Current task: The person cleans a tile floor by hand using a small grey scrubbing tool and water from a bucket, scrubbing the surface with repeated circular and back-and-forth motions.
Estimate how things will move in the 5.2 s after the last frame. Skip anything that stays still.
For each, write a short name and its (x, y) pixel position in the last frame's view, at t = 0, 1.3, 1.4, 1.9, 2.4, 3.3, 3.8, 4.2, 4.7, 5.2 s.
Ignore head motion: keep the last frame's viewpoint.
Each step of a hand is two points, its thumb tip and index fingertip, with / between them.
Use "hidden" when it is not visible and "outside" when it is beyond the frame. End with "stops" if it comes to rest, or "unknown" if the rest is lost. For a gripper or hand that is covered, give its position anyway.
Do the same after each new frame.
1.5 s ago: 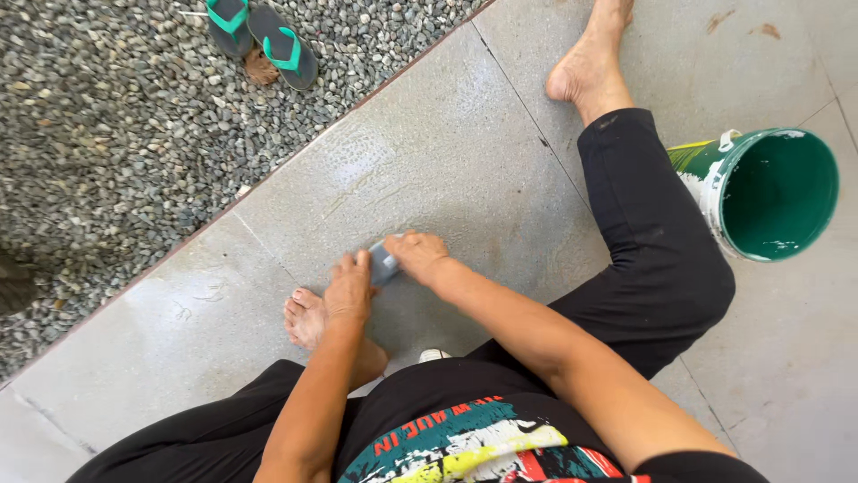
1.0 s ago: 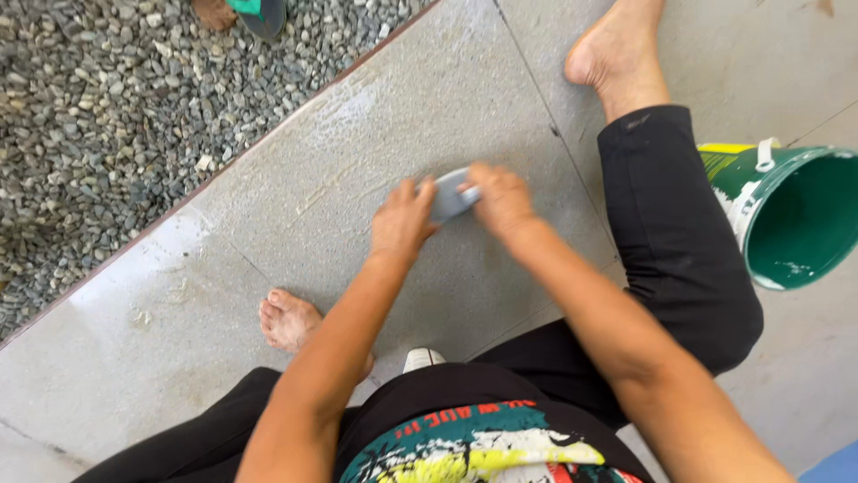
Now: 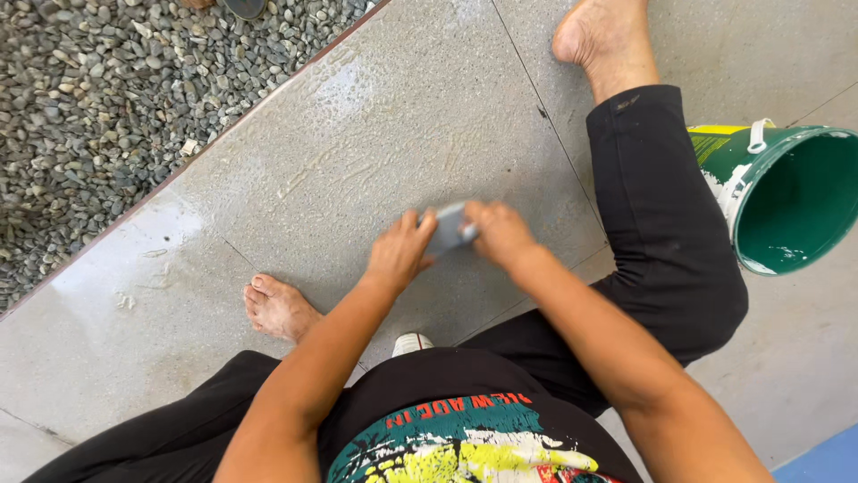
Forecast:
small grey scrub brush: (448, 227) (421, 199) (432, 205) (237, 232) (360, 163) (325, 167) (356, 175) (282, 194) (383, 154) (296, 167)
left hand: (433, 269)/(433, 220) (391, 196)/(400, 179) (402, 207)/(408, 189) (255, 275)/(212, 228) (347, 185)/(328, 146) (336, 209)/(305, 158) (352, 210)/(331, 157) (297, 233)/(256, 191) (383, 194)/(357, 136) (316, 204)/(271, 157)
right hand: (472, 237)/(476, 232) (441, 213)/(447, 204) (446, 213)/(460, 208) (260, 240)/(271, 225) (376, 175)/(386, 167) (340, 168)/(345, 161) (388, 194)/(382, 182) (313, 202)/(311, 193) (410, 170)/(407, 159) (333, 177)/(326, 160)

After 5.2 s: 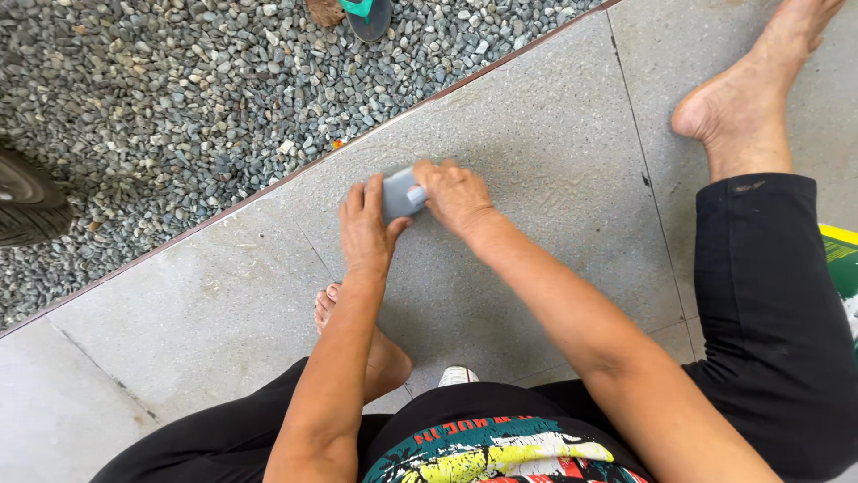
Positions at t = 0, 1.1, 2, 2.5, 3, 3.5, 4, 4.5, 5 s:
small grey scrub brush: (399, 193) (579, 58) (531, 171) (557, 198) (457, 247) (553, 128) (496, 88) (443, 152) (566, 125)
left hand: (409, 230)/(380, 181) (568, 109)/(562, 26) (518, 215)/(513, 159) (542, 232)/(546, 178) (459, 288)/(442, 246) (548, 171)/(540, 102) (496, 132)/(481, 78) (452, 188)/(421, 141) (554, 168)/(550, 100)
right hand: (430, 208)/(429, 192) (594, 43)/(614, 43) (547, 168)/(555, 172) (571, 199)/(584, 203) (487, 262)/(485, 246) (569, 120)/(586, 126) (511, 77)/(519, 80) (468, 144)/(462, 131) (575, 120)/(591, 121)

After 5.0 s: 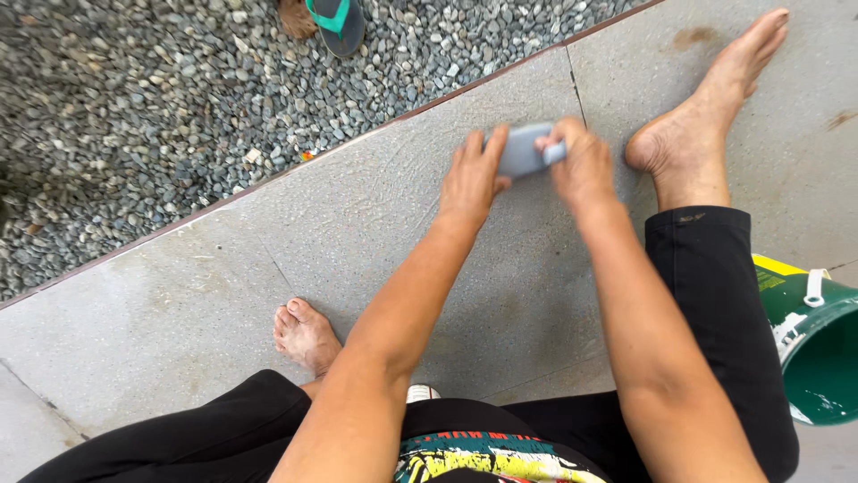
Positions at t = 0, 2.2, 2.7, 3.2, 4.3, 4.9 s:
small grey scrub brush: (526, 150) (461, 281) (466, 280) (478, 277) (366, 289) (453, 280)
right hand: (534, 145)/(549, 147) (482, 298)/(494, 291) (489, 297)/(499, 295) (498, 296)/(506, 296) (393, 299)/(395, 295) (469, 287)/(474, 288)

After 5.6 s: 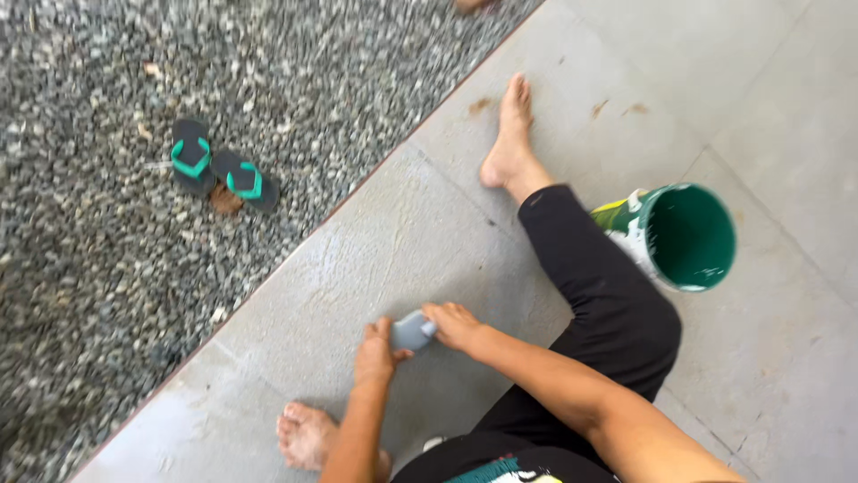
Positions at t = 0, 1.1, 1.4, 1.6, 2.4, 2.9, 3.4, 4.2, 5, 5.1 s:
small grey scrub brush: (412, 331) (323, 342) (378, 262) (337, 321) (325, 349) (401, 277) (303, 300) (286, 249) (383, 305) (388, 315)
left hand: (414, 361)/(393, 329) (339, 374)/(311, 359) (387, 293)/(360, 277) (351, 349)/(325, 331) (342, 380)/(312, 356) (394, 311)/(377, 270) (317, 336)/(284, 302) (296, 290)/(266, 251) (380, 347)/(361, 299) (388, 356)/(367, 310)
right hand: (426, 335)/(420, 330) (332, 328)/(332, 329) (398, 258)/(385, 253) (355, 307)/(346, 306) (346, 340)/(342, 330) (405, 275)/(416, 270) (326, 290)/(325, 285) (307, 244)/(300, 238) (407, 315)/(400, 303) (411, 319)/(405, 309)

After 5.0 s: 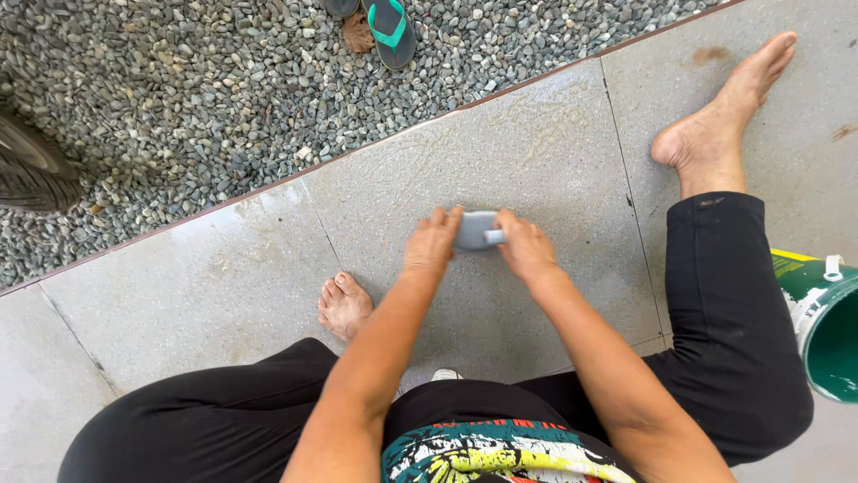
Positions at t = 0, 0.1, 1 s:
small grey scrub brush: (476, 229) (476, 241) (432, 252)
left hand: (451, 266)/(457, 212) (455, 278)/(458, 225) (424, 290)/(420, 242)
right hand: (495, 251)/(495, 237) (497, 258)/(496, 245) (458, 260)/(458, 252)

